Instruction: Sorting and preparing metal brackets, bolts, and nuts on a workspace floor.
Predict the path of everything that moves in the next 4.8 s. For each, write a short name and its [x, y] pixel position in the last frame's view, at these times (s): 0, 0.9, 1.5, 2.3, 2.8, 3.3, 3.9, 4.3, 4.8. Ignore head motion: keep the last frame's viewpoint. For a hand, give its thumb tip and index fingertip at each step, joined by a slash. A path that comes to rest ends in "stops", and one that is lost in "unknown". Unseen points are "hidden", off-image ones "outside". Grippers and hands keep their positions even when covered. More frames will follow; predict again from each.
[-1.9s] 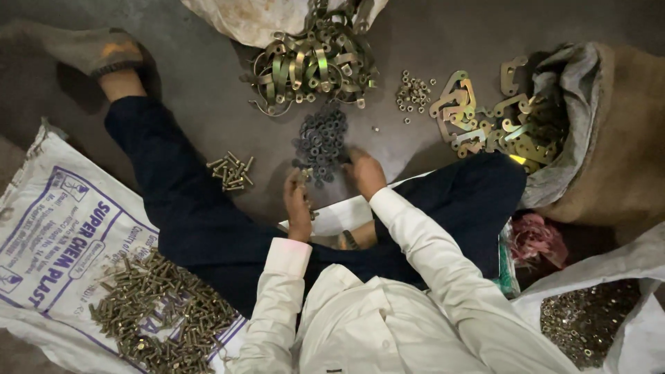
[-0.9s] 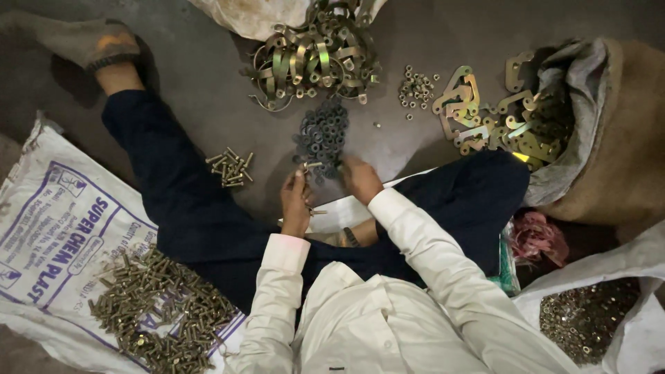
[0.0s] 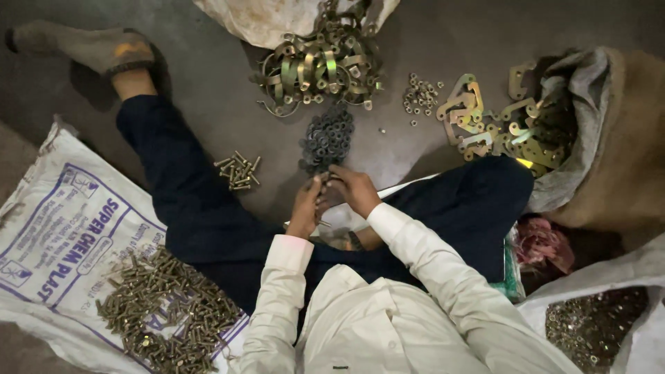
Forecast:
curved brass clamp strap with bolts: [318, 195] [307, 191] [310, 186] [311, 185] [314, 184] [313, 186] [303, 192] [306, 191] [320, 196]
flat brass hook bracket: hidden hidden hidden hidden [441, 123] [341, 165] [300, 176] [307, 175] [332, 181]
flat brass hook bracket: hidden hidden hidden hidden [443, 126] [347, 165] [333, 187] [325, 213] [323, 208]
left hand: [317, 179]/[325, 179] [294, 174]/[305, 187] [296, 172]/[305, 175] [300, 171]/[308, 170] [303, 172]/[310, 165] [304, 174]/[312, 167] [287, 173]/[302, 166] [293, 170]/[310, 166] [322, 178]/[335, 180]
right hand: [332, 182]/[332, 164] [321, 222]/[315, 210] [452, 119]/[458, 114] [447, 120]/[454, 106] [429, 133]/[435, 136] [350, 175]/[347, 176] [332, 195]/[330, 195] [326, 216]/[323, 216] [365, 171]/[363, 165]

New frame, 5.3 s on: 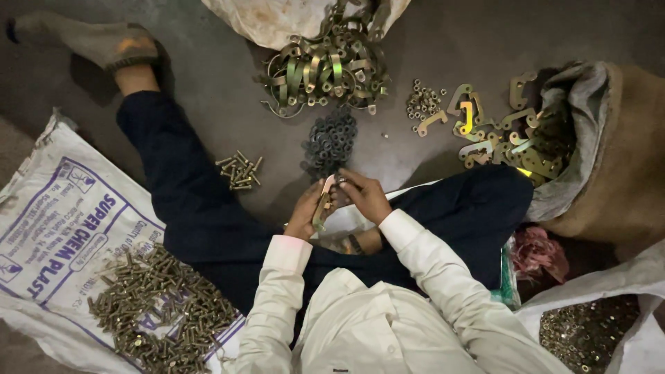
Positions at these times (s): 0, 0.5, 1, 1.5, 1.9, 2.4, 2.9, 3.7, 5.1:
curved brass clamp strap with bolts: [319, 202] [312, 197] [311, 195] [310, 196] [312, 195] [312, 196] [314, 194] [326, 207] [323, 183]
flat brass hook bracket: [327, 186] [316, 183] [314, 182] [312, 184] [314, 182] [314, 183] [316, 182] [330, 196] [326, 179]
flat brass hook bracket: [320, 212] [315, 210] [312, 206] [314, 209] [317, 207] [315, 210] [317, 208] [326, 219] [327, 191]
curved brass clamp strap: hidden hidden hidden [343, 88] [338, 88] [338, 182] [326, 185] [336, 201] [331, 184]
left hand: [320, 181]/[331, 184] [306, 178]/[318, 181] [303, 179]/[316, 183] [299, 179]/[314, 179] [302, 179]/[315, 178] [304, 179]/[318, 176] [305, 176]/[318, 172] [321, 186]/[341, 190] [342, 196]/[320, 169]
right hand: [344, 186]/[340, 172] [337, 215]/[329, 204] [320, 234]/[313, 222] [335, 105]/[336, 89] [336, 107]/[337, 94] [355, 191]/[347, 179] [335, 198]/[332, 187] [335, 226]/[332, 181] [361, 176]/[355, 169]

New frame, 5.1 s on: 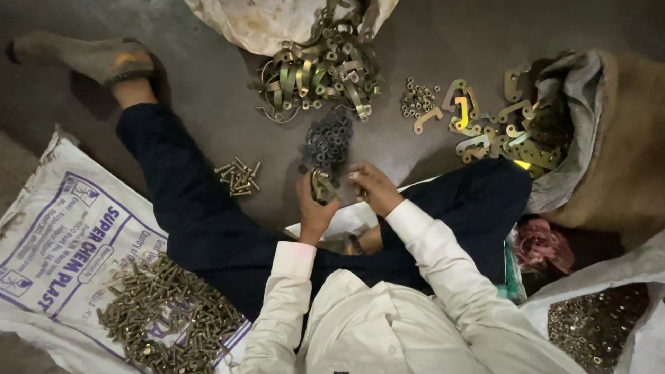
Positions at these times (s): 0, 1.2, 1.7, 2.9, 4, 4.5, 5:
curved brass clamp strap with bolts: [317, 186] [324, 189] [326, 189] [323, 189] [300, 181] stops
flat brass hook bracket: [320, 182] [327, 185] [329, 185] [326, 185] [297, 176] stops
flat brass hook bracket: [322, 193] [327, 198] [329, 196] [327, 197] [308, 186] stops
curved brass clamp strap: [325, 186] [331, 188] [333, 188] [330, 184] [302, 176] stops
left hand: [337, 197]/[313, 172] [344, 200]/[322, 174] [342, 201]/[322, 172] [344, 199]/[321, 172] [319, 186]/[300, 166] stops
right hand: [355, 177]/[349, 170] [338, 188]/[335, 177] [332, 200]/[342, 173] [331, 184]/[334, 174] [331, 207]/[325, 197] [322, 205]/[330, 200] [329, 217]/[334, 211]

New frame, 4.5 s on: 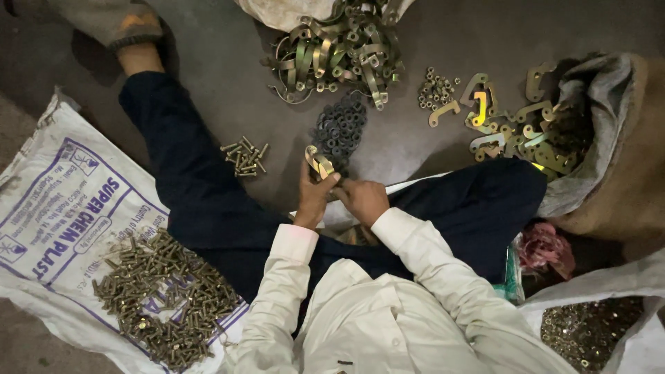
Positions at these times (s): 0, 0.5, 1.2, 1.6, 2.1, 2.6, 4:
curved brass clamp strap with bolts: [317, 166] [313, 168] [310, 166] [312, 167] [306, 168] [301, 164] [332, 72]
flat brass hook bracket: [314, 161] [309, 162] [307, 161] [308, 161] [301, 164] [297, 160] [331, 68]
flat brass hook bracket: [324, 172] [320, 175] [317, 172] [319, 172] [312, 172] [309, 169] [331, 81]
curved brass clamp strap: [320, 162] [316, 164] [313, 163] [315, 163] [308, 164] [303, 161] [331, 70]
left hand: [336, 177]/[317, 152] [332, 176]/[312, 153] [330, 174]/[306, 151] [331, 175]/[309, 151] [324, 173]/[300, 154] [322, 171]/[303, 154] [358, 185]/[352, 170]
right hand: [334, 194]/[343, 190] [340, 208]/[345, 202] [334, 196]/[336, 187] [325, 195]/[338, 194] [327, 194]/[332, 190] [320, 191]/[329, 186] [329, 84]/[330, 62]

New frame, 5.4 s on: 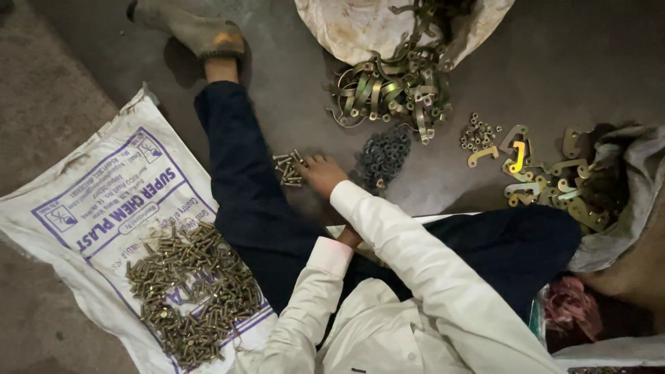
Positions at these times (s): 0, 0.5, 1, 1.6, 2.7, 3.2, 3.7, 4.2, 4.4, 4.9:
curved brass clamp strap: hidden hidden [378, 194] [376, 210] [353, 185] [352, 198] [354, 199] [355, 202] [354, 204] [357, 209]
brass bolt: hidden hidden [404, 186] [389, 198] [367, 199] [358, 179] [364, 179] [369, 183] [370, 185] [369, 189]
left hand: [368, 192]/[372, 190] [385, 221]/[383, 215] [378, 205]/[379, 204] [380, 206]/[380, 206] [361, 191]/[363, 184] [353, 196]/[351, 175] [352, 198]/[356, 175] [359, 190]/[358, 183] [354, 188]/[359, 185] [357, 189]/[368, 187]
right hand: [310, 176]/[295, 159] [328, 189]/[325, 181] [404, 182]/[401, 177] [390, 194]/[395, 190] [371, 209]/[383, 203] [384, 182]/[392, 170] [433, 172]/[428, 170] [401, 184]/[403, 172] [407, 180]/[404, 175] [384, 197]/[379, 186]

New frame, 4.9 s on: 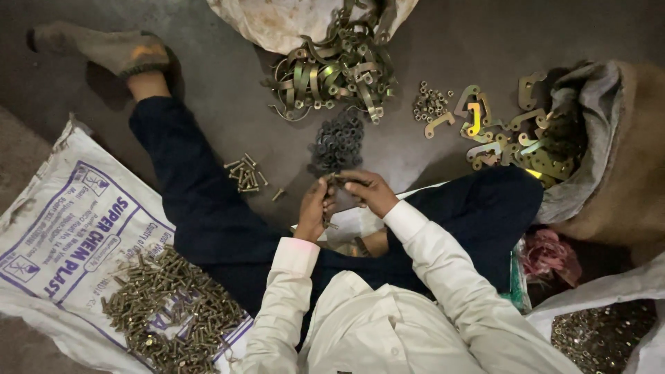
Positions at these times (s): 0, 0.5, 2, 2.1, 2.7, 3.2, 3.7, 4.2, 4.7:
curved brass clamp strap: [325, 202] [316, 196] [316, 192] [316, 191] [320, 193] [321, 193] [317, 195] [310, 194] [309, 197]
brass bolt: [334, 179] [325, 171] [320, 170] [320, 168] [326, 171] [327, 171] [326, 171] hidden hidden
flat brass hook bracket: [467, 99] [467, 99] [467, 99] [467, 99] [454, 119] [451, 126] [341, 175] [307, 180] [309, 181]
iridescent flat hook bracket: [475, 118] [475, 118] [475, 118] [478, 103] [462, 122] [455, 128] [345, 176] [336, 189] [326, 217]
left hand: [320, 181]/[332, 177] [309, 179]/[319, 179] [303, 177]/[313, 179] [304, 177]/[313, 178] [310, 178]/[319, 178] [309, 180]/[316, 184] [311, 181]/[320, 173] [297, 178]/[312, 174] [295, 180]/[310, 176]
right hand: [348, 184]/[342, 173] [352, 190]/[346, 181] [474, 113]/[479, 113] [470, 119]/[475, 119] [455, 130]/[464, 127] [443, 126]/[455, 126] [347, 185]/[345, 182] [333, 198]/[334, 190] [338, 239]/[336, 231]

